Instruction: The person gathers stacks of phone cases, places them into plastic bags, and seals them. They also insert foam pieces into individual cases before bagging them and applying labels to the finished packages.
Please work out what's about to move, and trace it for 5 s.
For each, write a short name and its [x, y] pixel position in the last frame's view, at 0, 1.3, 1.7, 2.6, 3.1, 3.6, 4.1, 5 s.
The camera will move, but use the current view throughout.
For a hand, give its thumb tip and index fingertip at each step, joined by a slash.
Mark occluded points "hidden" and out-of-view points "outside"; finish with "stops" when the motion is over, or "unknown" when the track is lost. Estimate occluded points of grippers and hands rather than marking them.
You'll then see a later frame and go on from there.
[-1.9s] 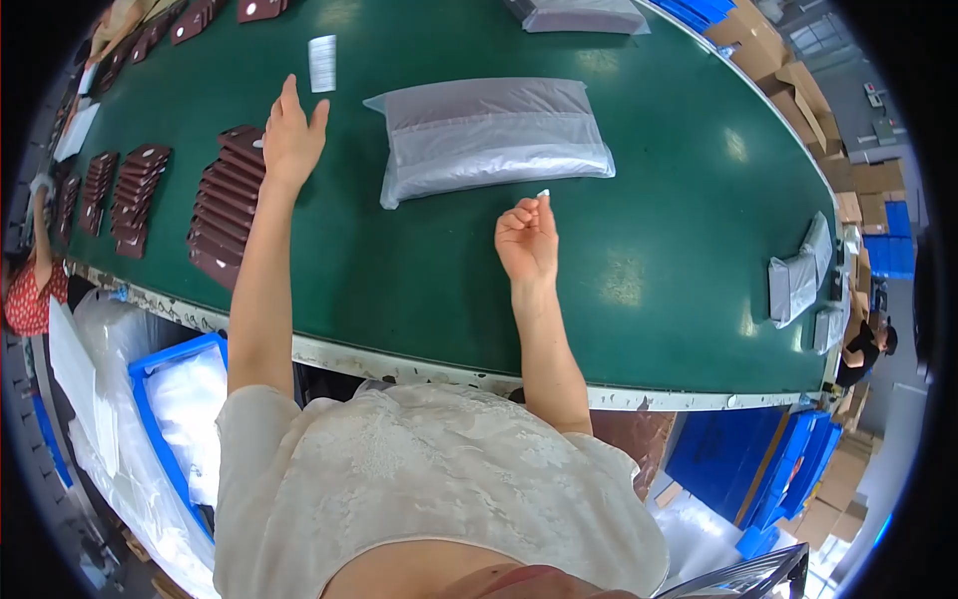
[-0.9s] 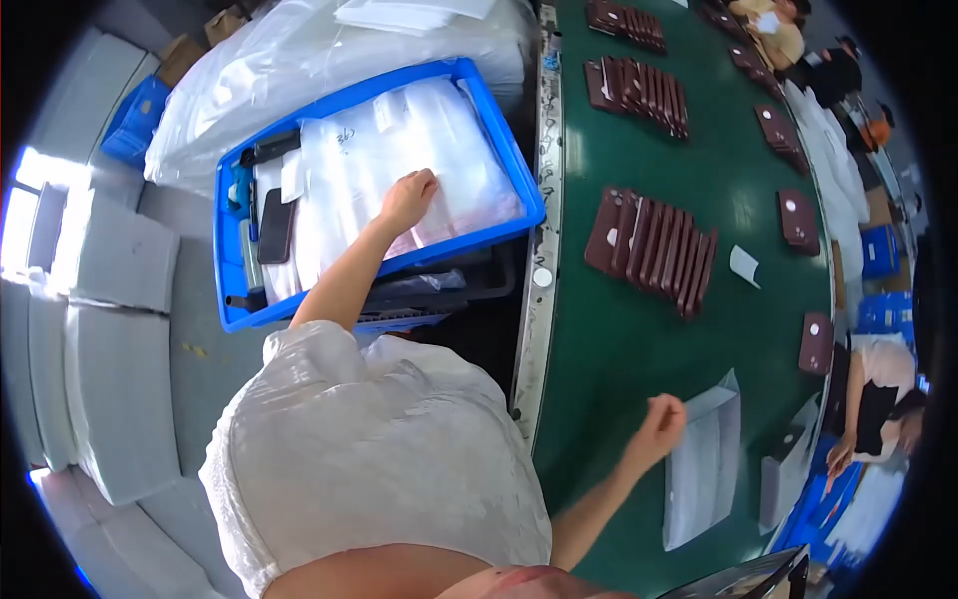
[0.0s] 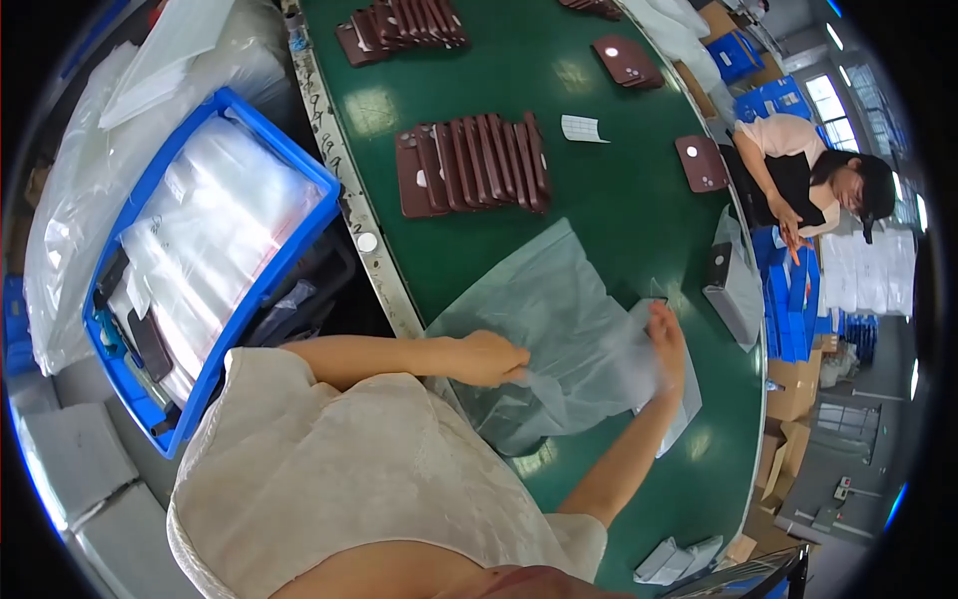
clear plastic bag: [546, 337] [573, 367] [573, 367] [573, 367] [573, 367] [563, 378] [630, 401] [566, 311]
stack of maroon phone cases: [473, 165] [514, 146] [488, 190] [500, 220] [515, 206] [635, 414] [579, 447] [642, 286]
left hand: [520, 375]/[522, 363] [486, 181]/[466, 126] [481, 188]/[449, 151] [501, 224]/[458, 193] [491, 216]/[486, 229] [520, 434]/[534, 421] [598, 423]/[596, 417] [473, 271]/[471, 280]
right hand: [662, 317]/[662, 306] [498, 191]/[536, 167] [511, 190]/[533, 181] [510, 222]/[543, 203] [472, 237]/[530, 186] [640, 448]/[661, 391] [535, 454]/[606, 442] [596, 288]/[662, 288]

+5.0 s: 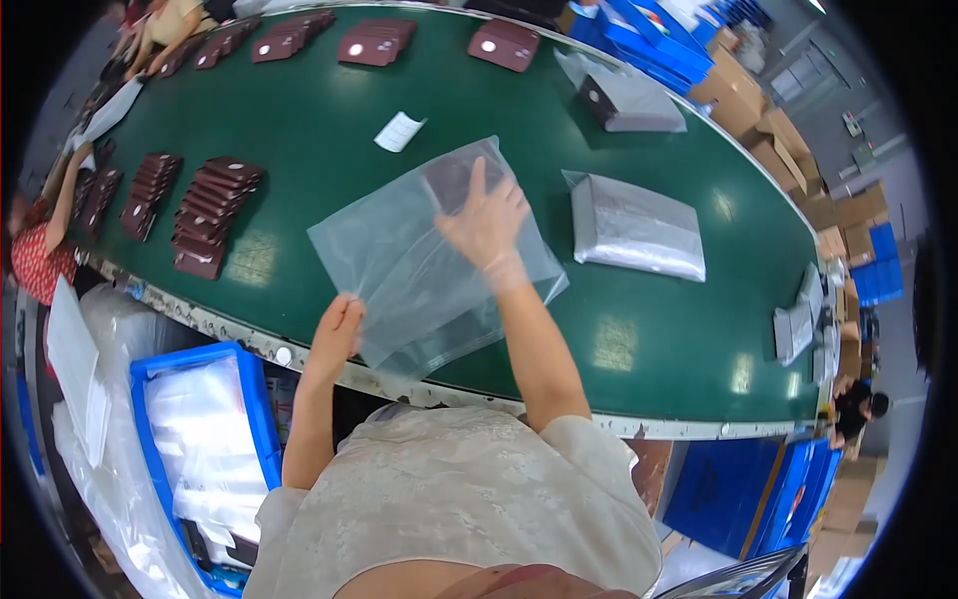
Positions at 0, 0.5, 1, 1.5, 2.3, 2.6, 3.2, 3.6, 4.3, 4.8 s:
clear plastic bag: [427, 262] [325, 284] [312, 283] [262, 288] stops
stack of maroon phone cases: [464, 180] [311, 206] [298, 214] [265, 221] stops
stack of maroon phone cases: [214, 213] [214, 213] [214, 213] [215, 217] [226, 206] [232, 227] [236, 251] [233, 235] [271, 234] [282, 239]
left hand: [355, 305]/[361, 312] [276, 279]/[255, 256] [365, 240]/[355, 212] [184, 269]/[191, 272] [216, 239]/[177, 232] [229, 256]/[191, 249] [218, 262]/[191, 260] [231, 267]/[193, 258] [244, 278]/[227, 258] [278, 281]/[260, 267]
right hand: [445, 218]/[489, 160] [338, 246]/[363, 183] [341, 275]/[325, 235] [241, 190]/[252, 165] [230, 229]/[243, 184] [231, 245]/[233, 202] [235, 268]/[237, 227] [236, 258]/[243, 219] [262, 200]/[280, 206] [267, 271]/[277, 196]

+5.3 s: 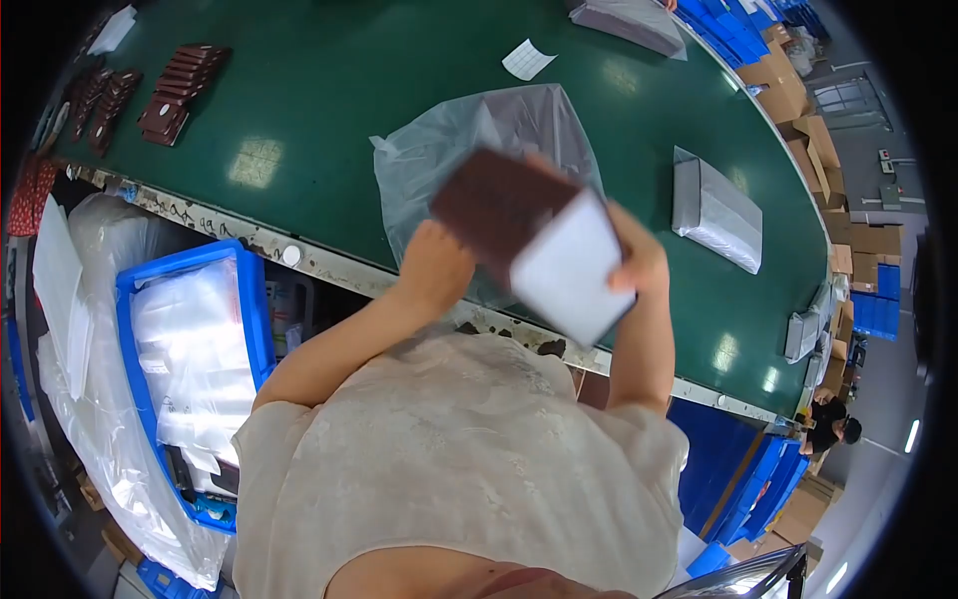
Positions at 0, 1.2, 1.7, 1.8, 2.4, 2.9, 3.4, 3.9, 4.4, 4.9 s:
clear plastic bag: [479, 165] [531, 179] [536, 174] [513, 176] [449, 142] [412, 150] [399, 146] [410, 148] [422, 151] [467, 133]
stack of maroon phone cases: [531, 127] [531, 127] [531, 127] [531, 127] [481, 102] [483, 112] [484, 108] [492, 116] [498, 121] [529, 122]
stack of maroon phone cases: [531, 243] [474, 156] [489, 156] [466, 157] [407, 140] [425, 129] [422, 129] [426, 138] [430, 139] [450, 118]
small stack of maroon phone cases: [195, 69] [195, 69] [195, 69] [195, 69] [195, 69] [195, 69] [215, 70] [217, 71] [228, 69] [232, 66]
left hand: [490, 255]/[479, 232] [430, 177]/[435, 191] [432, 187]/[440, 196] [406, 181]/[417, 189] [360, 145]/[345, 123] [359, 128]/[347, 101] [217, 65]/[194, 60] [231, 48]/[209, 57] [232, 41]/[207, 39] [234, 35]/[204, 49]
right hand: [608, 285]/[534, 173] [465, 174]/[522, 128] [484, 202]/[528, 148] [463, 200]/[512, 146] [414, 216]/[438, 153] [462, 157]/[474, 86] [448, 156]/[477, 95] [460, 162]/[483, 97] [469, 170]/[494, 104] [383, 158]/[387, 131]

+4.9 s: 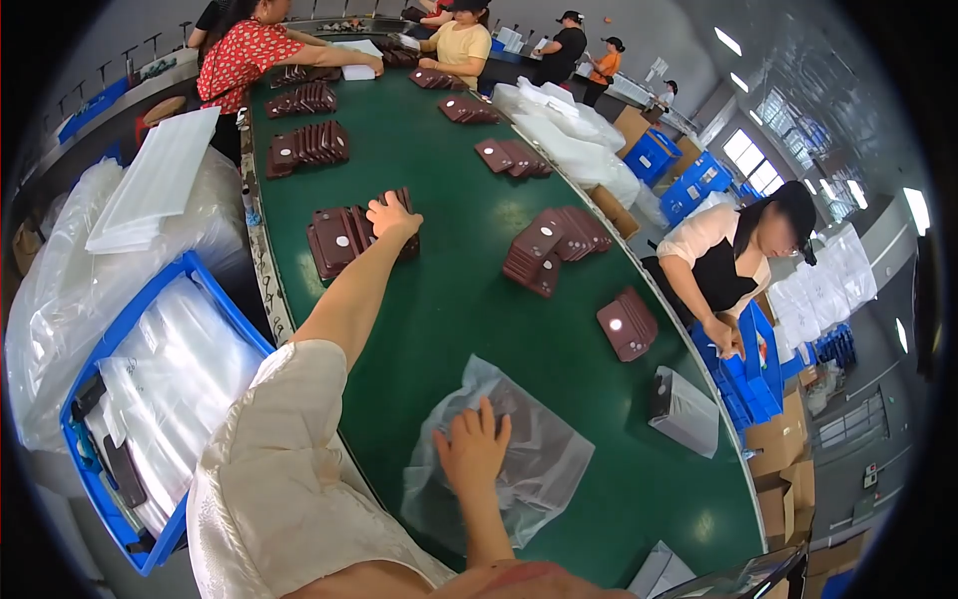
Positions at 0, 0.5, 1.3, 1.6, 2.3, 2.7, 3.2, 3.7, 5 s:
clear plastic bag: [501, 457] [524, 489] [524, 489] [524, 489] [524, 489] [538, 509] [526, 464] [540, 464] [522, 486]
stack of maroon phone cases: [546, 461] [576, 491] stops
stack of maroon phone cases: [494, 419] [538, 452] stops
small stack of maroon phone cases: [392, 223] [435, 386] [404, 391] [419, 407] [502, 500] [593, 558] [571, 472] [488, 518] [477, 498]
left hand: [418, 217]/[393, 198] [433, 359]/[444, 363] [398, 344]/[410, 352] [408, 362]/[419, 374] [452, 469]/[461, 437] [476, 498]/[509, 484] [470, 474]/[483, 463] [472, 480]/[464, 484] [443, 519]/[444, 514]
right hand: [436, 435]/[453, 420] [466, 429]/[488, 381] [409, 425]/[433, 374] [408, 434]/[478, 411] [493, 530]/[540, 516] [586, 582]/[594, 566] [578, 501]/[589, 484] [498, 544]/[520, 527] [454, 517]/[501, 522]

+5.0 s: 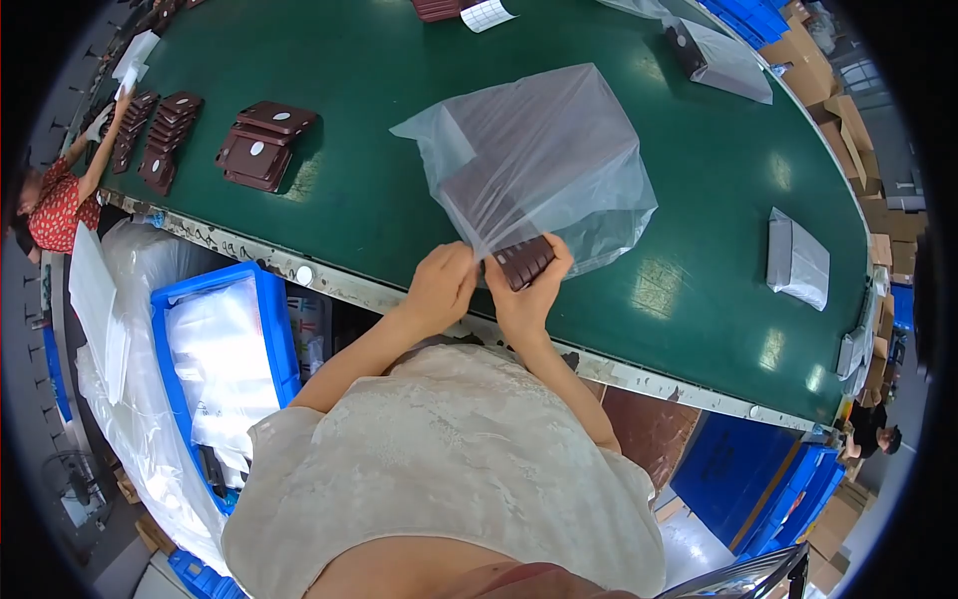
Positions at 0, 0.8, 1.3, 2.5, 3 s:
clear plastic bag: [531, 172] [556, 178] [565, 187] [568, 191] [561, 186]
stack of maroon phone cases: [576, 123] [587, 118] [608, 131] [611, 136] [613, 139]
stack of maroon phone cases: [501, 138] [516, 148] [540, 153] [543, 155] [548, 150]
left hand: [475, 271]/[471, 265] [452, 141]/[455, 109] [490, 272]/[479, 255] [508, 134]/[489, 130] [501, 268]/[477, 240]
right hand: [486, 260]/[541, 231] [498, 272]/[542, 236] [498, 285]/[551, 240] [495, 267]/[531, 238] [498, 255]/[529, 248]

